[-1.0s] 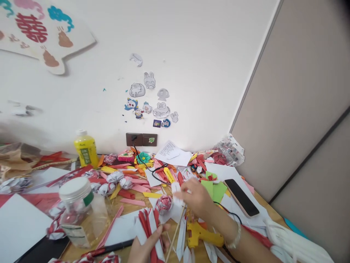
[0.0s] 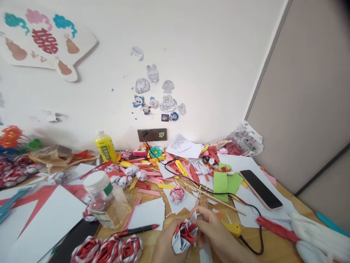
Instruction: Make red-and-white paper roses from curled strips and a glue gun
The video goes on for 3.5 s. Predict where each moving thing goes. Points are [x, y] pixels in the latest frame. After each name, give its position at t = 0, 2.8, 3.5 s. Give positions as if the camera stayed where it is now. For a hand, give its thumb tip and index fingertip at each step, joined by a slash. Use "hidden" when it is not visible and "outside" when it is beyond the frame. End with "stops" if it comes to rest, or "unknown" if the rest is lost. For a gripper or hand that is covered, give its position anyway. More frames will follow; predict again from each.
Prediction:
red-and-white folded paper bunch: [185, 235] [177, 225] [184, 234]
left hand: [190, 236]/[191, 231] [188, 224]/[182, 217] [188, 235]/[188, 229]
right hand: [187, 218]/[189, 219] [193, 220]/[190, 217] [190, 217]/[187, 211]

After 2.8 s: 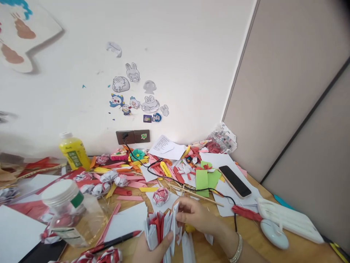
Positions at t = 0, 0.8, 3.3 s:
red-and-white folded paper bunch: [160, 229] [167, 238] [143, 223]
left hand: [171, 227]/[166, 221] [171, 238]/[172, 231] [157, 213]/[158, 220]
right hand: [175, 221]/[173, 219] [173, 219]/[170, 214] [170, 186]/[168, 190]

